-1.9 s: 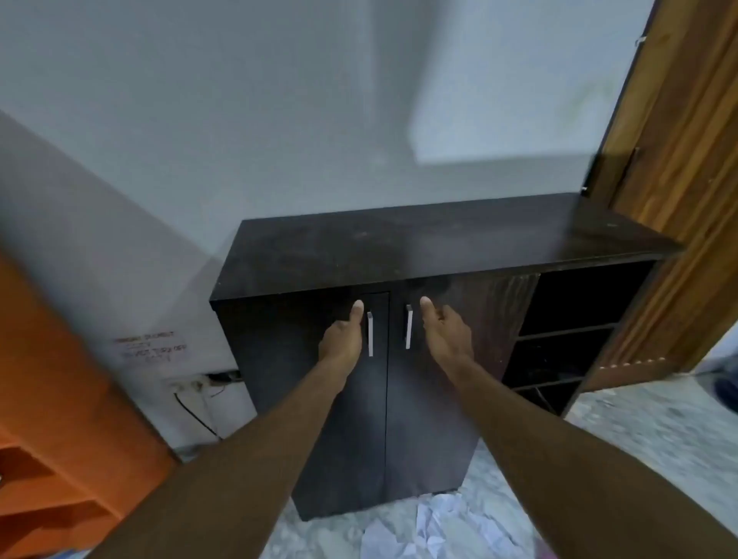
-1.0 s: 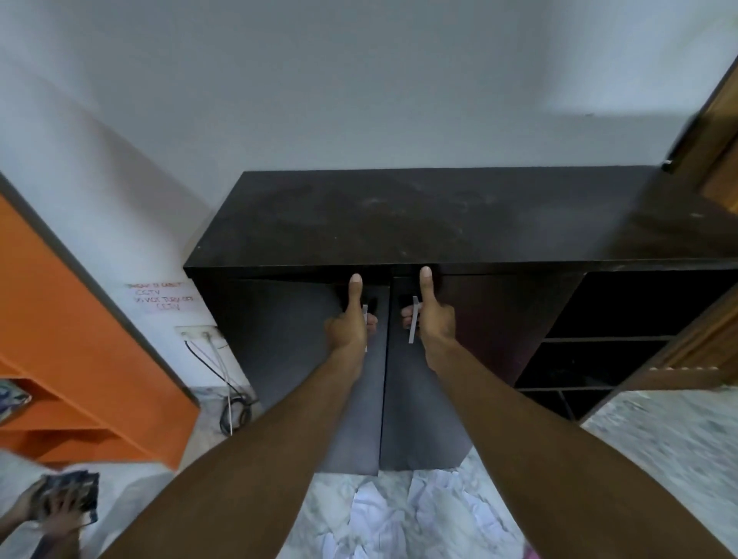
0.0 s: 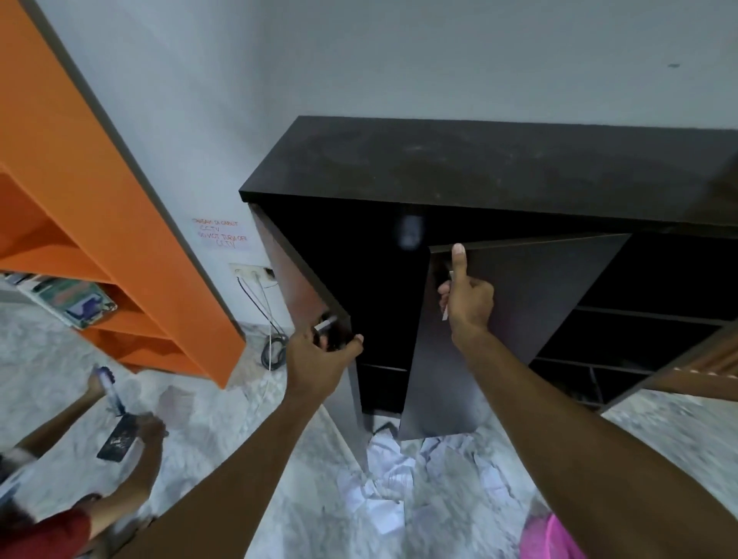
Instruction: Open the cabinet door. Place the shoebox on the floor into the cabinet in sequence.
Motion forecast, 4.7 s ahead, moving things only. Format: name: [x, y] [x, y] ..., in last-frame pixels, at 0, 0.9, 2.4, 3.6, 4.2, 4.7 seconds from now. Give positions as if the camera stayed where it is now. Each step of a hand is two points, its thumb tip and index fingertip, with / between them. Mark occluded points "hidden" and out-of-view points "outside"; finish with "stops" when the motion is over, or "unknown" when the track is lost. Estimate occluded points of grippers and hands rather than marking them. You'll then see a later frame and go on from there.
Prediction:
dark cabinet door, left-hinged: [317, 328] [275, 345] [245, 382] [266, 379] stops
dark cabinet door, right-hinged: [496, 334] [495, 404] [579, 434] [498, 387] stops
left hand: [357, 342]/[345, 336] [299, 368]/[269, 360] [197, 384]/[202, 391] [475, 511]/[480, 506] outside outside
right hand: [459, 245]/[438, 295] [495, 374]/[535, 377] [654, 473]/[669, 467] outside outside outside

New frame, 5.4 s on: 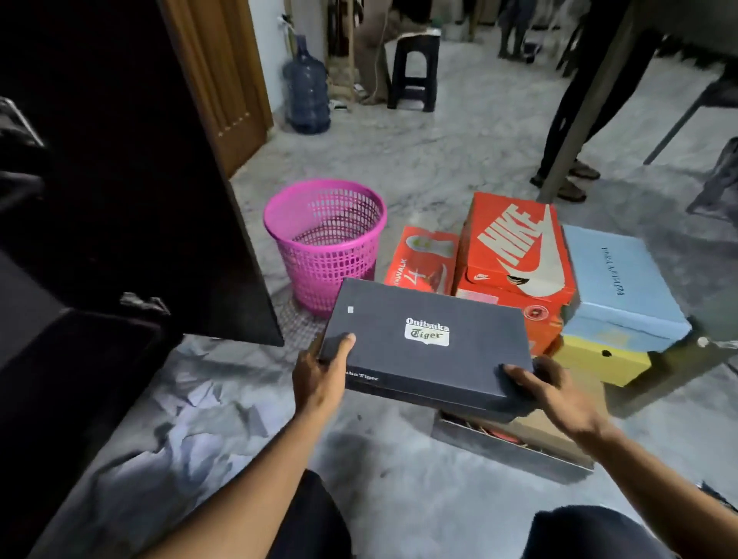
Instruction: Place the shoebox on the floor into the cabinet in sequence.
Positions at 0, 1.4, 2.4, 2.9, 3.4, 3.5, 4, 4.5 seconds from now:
navy Onitsuka Tiger shoebox: [429, 346] outside outside stops
brown cardboard shoebox: [553, 421] [553, 421] [553, 421] [553, 421] [553, 421] [553, 421] [493, 382] [296, 378]
left hand: [348, 334]/[343, 339] outside outside [197, 392]/[200, 395] [418, 378]/[416, 381] [451, 378]/[439, 377] [438, 378]/[418, 376] [242, 396]/[242, 398]
right hand: [504, 364]/[517, 381] [49, 419]/[56, 411] [40, 406]/[49, 395] [212, 356]/[211, 353] [509, 361]/[506, 358] [561, 375]/[574, 372] [542, 411]/[546, 416] [355, 374]/[377, 383]

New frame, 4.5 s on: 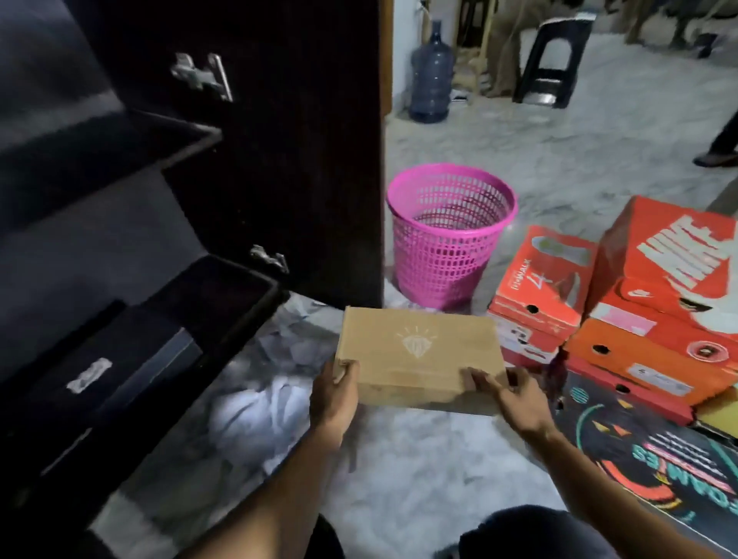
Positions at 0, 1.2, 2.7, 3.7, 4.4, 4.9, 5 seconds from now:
brown cardboard shoebox: [421, 355] [51, 367] hidden [70, 389] stops
black Foamies shoebox: [652, 467] [652, 467] [652, 467] [497, 379] [110, 305] outside outside
left hand: [353, 362]/[349, 364] outside/[30, 439] [519, 378]/[518, 383] [414, 359]/[400, 360] [72, 356]/[41, 371] outside outside
right hand: [473, 367]/[488, 383] [123, 326]/[134, 319] [627, 412]/[620, 416] [535, 387]/[555, 381] [234, 278]/[247, 266] [88, 284]/[117, 267] [69, 288]/[100, 271]

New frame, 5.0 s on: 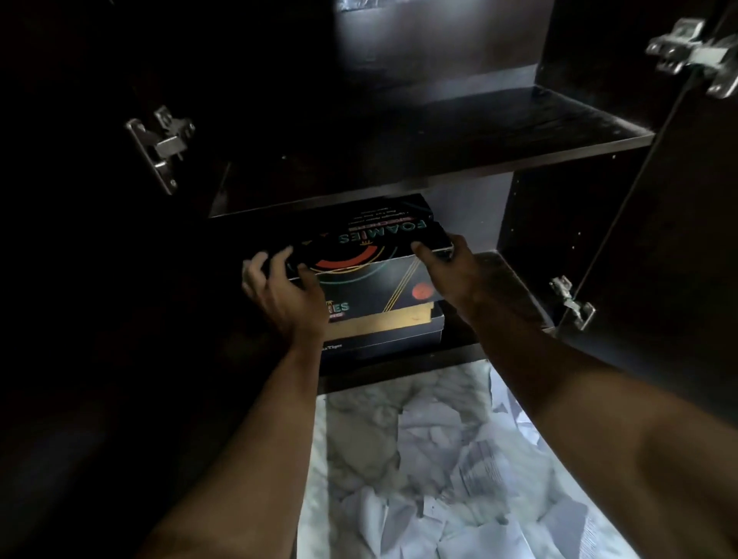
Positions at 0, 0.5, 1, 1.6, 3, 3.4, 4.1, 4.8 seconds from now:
black Foamies shoebox: [367, 259] [349, 263] [354, 272] stops
orange GoWalk 4 shoebox: outside outside outside outside outside [583, 467] [488, 362] [465, 283]
left hand: [305, 264]/[292, 251] [337, 260]/[330, 245] [630, 423]/[643, 403] outside outside [556, 556]/[532, 520] [472, 410]/[451, 400] [468, 313]/[479, 334]
right hand: [415, 244]/[439, 238] [412, 244]/[440, 234] [685, 461]/[675, 457] outside outside outside [533, 397]/[528, 386] [507, 307]/[505, 321]

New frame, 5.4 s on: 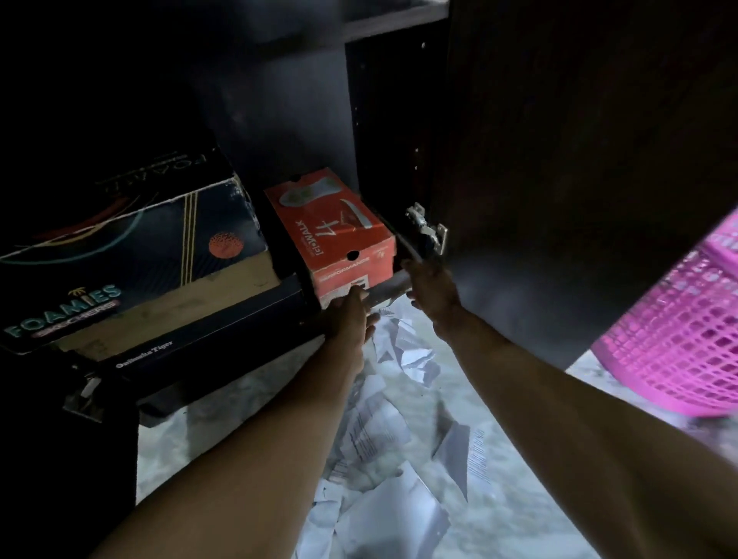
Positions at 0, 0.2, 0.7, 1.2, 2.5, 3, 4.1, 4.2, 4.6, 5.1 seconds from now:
white and red Skechers shoebox: outside outside outside outside outside [258, 270] [299, 173] stops
left hand: [358, 293]/[367, 297] [418, 330]/[427, 334] outside outside [431, 442]/[408, 424] [265, 276]/[273, 271] [301, 195]/[300, 244] [302, 194]/[305, 243] [361, 265]/[369, 279] outside
right hand: [409, 265]/[409, 276] [442, 325]/[437, 329] outside outside [519, 549]/outside [337, 296]/[342, 315] [340, 178]/[357, 194] [345, 184]/[364, 198] [384, 231]/[387, 234] outside

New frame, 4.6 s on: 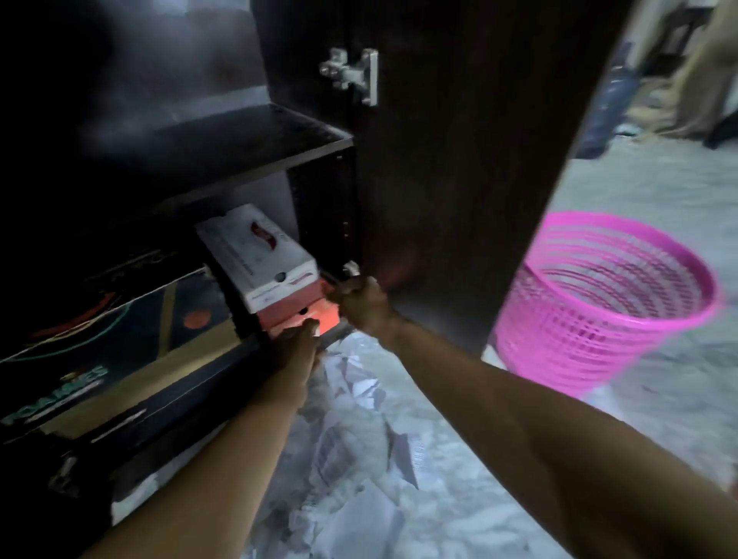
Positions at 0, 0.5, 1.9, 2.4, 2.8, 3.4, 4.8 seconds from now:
red-orange Nike shoebox: outside outside outside [667, 448] [337, 202] [43, 138] outside
left hand: [314, 321]/[321, 331] [629, 411]/[644, 417] outside [451, 466]/[450, 423] [91, 286]/[146, 275] outside [35, 107]/[25, 73]
right hand: [328, 294]/[331, 295] [698, 432]/[685, 430] outside outside [553, 283]/[540, 284] [202, 82]/[229, 158] [145, 102]/[192, 97]

